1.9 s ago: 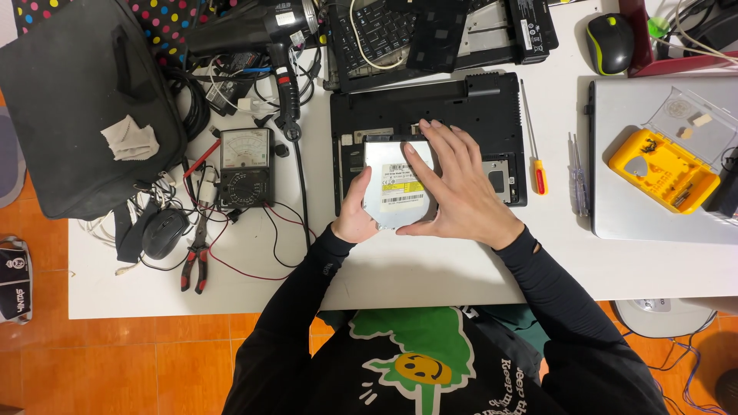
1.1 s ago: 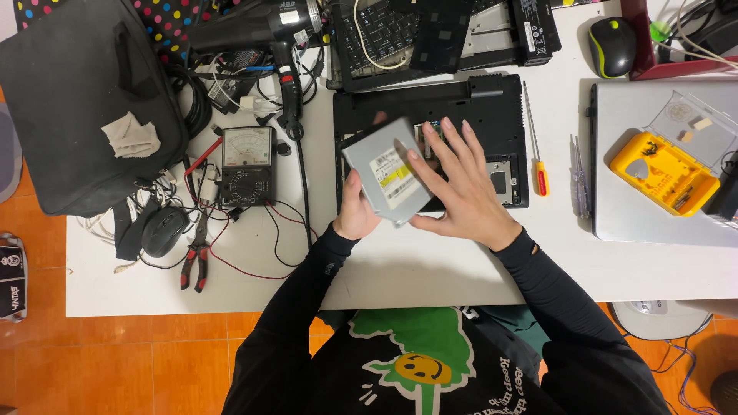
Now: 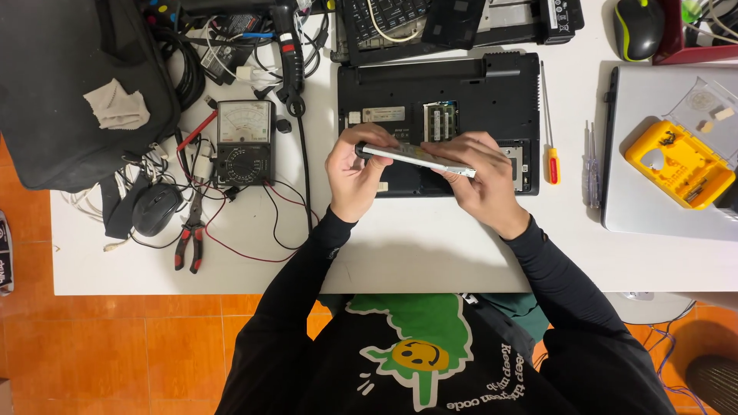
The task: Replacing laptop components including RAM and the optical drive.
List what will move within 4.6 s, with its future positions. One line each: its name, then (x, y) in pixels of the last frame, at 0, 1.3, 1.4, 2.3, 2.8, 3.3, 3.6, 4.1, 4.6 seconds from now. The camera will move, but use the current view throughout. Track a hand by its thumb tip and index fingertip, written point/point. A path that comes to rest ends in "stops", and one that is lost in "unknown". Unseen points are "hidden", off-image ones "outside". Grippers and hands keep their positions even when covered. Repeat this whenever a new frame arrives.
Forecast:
silver laptop optical drive: (415, 159) (427, 142) (423, 145) (417, 155) stops
left hand: (394, 155)/(381, 143) (402, 148)/(406, 126) (401, 148)/(403, 128) (402, 144)/(403, 129) (401, 144)/(403, 129) (402, 145)/(403, 126) stops
right hand: (433, 170)/(432, 150) (467, 127)/(457, 112) (465, 132)/(453, 121) (458, 136)/(447, 127) stops

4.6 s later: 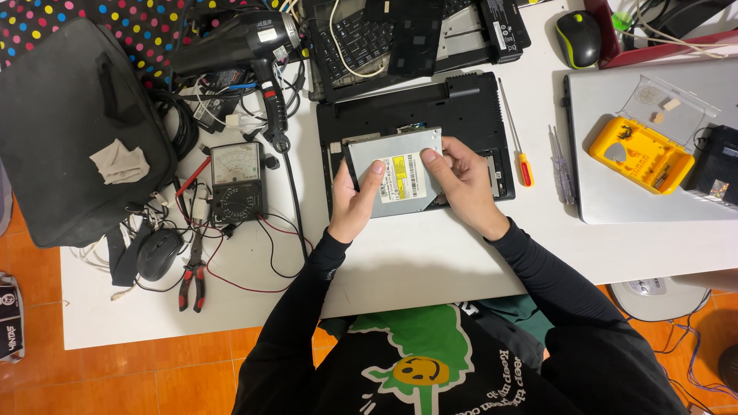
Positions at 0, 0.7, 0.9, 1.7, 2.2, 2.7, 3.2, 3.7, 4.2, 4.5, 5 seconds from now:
silver laptop optical drive: (395, 174) (397, 174) (396, 174) (397, 174) (396, 174) (395, 174) (396, 175) (395, 172) (381, 155) (379, 152) (386, 159)
left hand: (379, 167)/(379, 148) (378, 168)/(378, 148) (378, 169)/(380, 149) (380, 167)/(379, 149) (379, 168)/(380, 149) (378, 167)/(377, 144) (379, 167)/(377, 144) (376, 167)/(373, 153) (365, 157)/(365, 147) (360, 152)/(361, 147) (372, 156)/(370, 147)
right hand: (428, 155)/(419, 152) (429, 154)/(419, 150) (429, 154)/(418, 149) (429, 154)/(419, 151) (428, 153)/(418, 150) (429, 153)/(418, 153) (428, 153)/(418, 152) (431, 154)/(420, 146) (548, 144)/(551, 134) (553, 178)/(569, 166) (703, 163)/(703, 154)

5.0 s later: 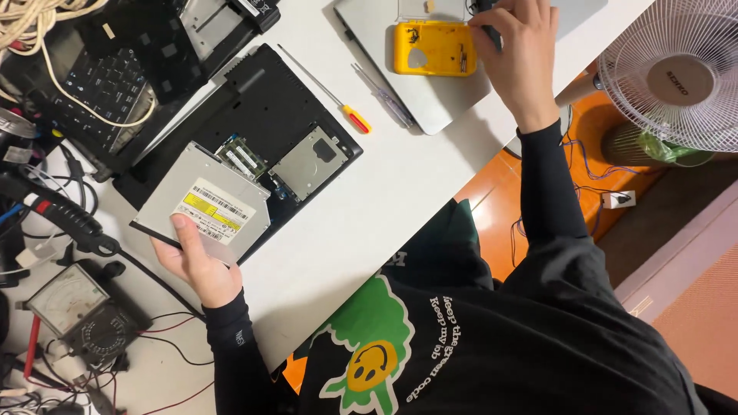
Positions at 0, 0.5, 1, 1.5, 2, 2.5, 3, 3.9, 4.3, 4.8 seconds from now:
silver laptop optical drive: (204, 206) (216, 204) (227, 216) (238, 215) (255, 213) (252, 211) (256, 208) (254, 213) (257, 213) (273, 228)
left hand: (180, 219)/(178, 204) (193, 221)/(187, 206) (196, 226)/(196, 203) (208, 224)/(214, 202) (230, 221)/(228, 196) (224, 219)/(226, 194) (223, 217)/(228, 195) (223, 221)/(227, 197) (228, 221)/(230, 197) (256, 230)/(252, 202)
right hand: (485, 36)/(480, 28) (462, 37)/(457, 28) (479, 39)/(482, 39) (372, 72)/(373, 82) (222, 168)/(230, 165) (238, 161)/(245, 157) (238, 174)/(238, 161) (240, 176)/(241, 165) (241, 179)/(239, 170) (239, 198)/(237, 188)

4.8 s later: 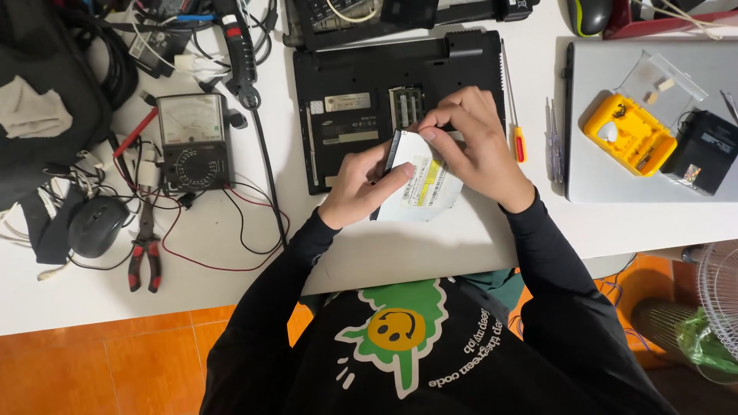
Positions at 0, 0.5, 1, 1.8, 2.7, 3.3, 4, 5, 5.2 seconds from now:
silver laptop optical drive: (419, 179) (418, 186) (416, 186) (417, 183) (419, 183) (425, 165) (414, 151) (401, 149) (400, 148)
red and yellow screwdriver: (514, 108) (514, 108) (514, 108) (514, 108) (514, 108) (514, 108) (514, 108) (585, 74) (527, 79)
left hand: (409, 170)/(412, 144) (412, 178)/(417, 156) (411, 178)/(416, 153) (412, 178)/(417, 148) (409, 177)/(413, 147) (404, 153)/(410, 126) (397, 139)/(406, 117) (371, 129)/(380, 107) (367, 131)/(376, 116)
right hand: (423, 135)/(427, 126) (415, 144)/(420, 134) (414, 146)/(420, 136) (415, 143)/(415, 136) (414, 143)/(414, 137) (598, 285)/(591, 275) (581, 260)/(602, 236) (616, 90)/(620, 78) (550, 74)/(536, 60)

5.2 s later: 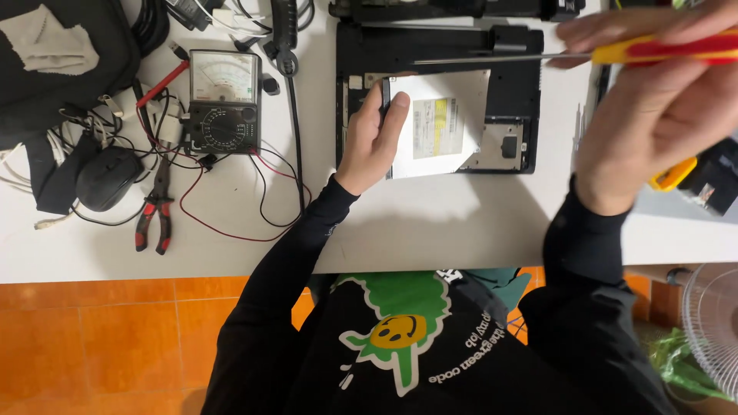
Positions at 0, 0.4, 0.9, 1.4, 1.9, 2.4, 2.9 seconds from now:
silver laptop optical drive: (435, 123) (436, 128) (438, 133) (439, 134) (441, 136) (436, 141) (437, 144)
red and yellow screwdriver: (600, 55) (531, 63) (519, 62) (519, 64) (513, 65) (490, 77) (474, 87)
left hand: (405, 100)/(412, 87) (405, 105)/(409, 90) (407, 106)/(415, 96) (407, 106)/(415, 96) (407, 106)/(419, 94) (413, 111)/(424, 100) (416, 114)/(426, 102)
right hand: (648, 45)/(627, 30) (576, 62)/(580, 45) (558, 71)/(566, 41) (563, 75)/(569, 41) (554, 79)/(556, 46) (510, 83)/(532, 22) (482, 97)/(510, 57)

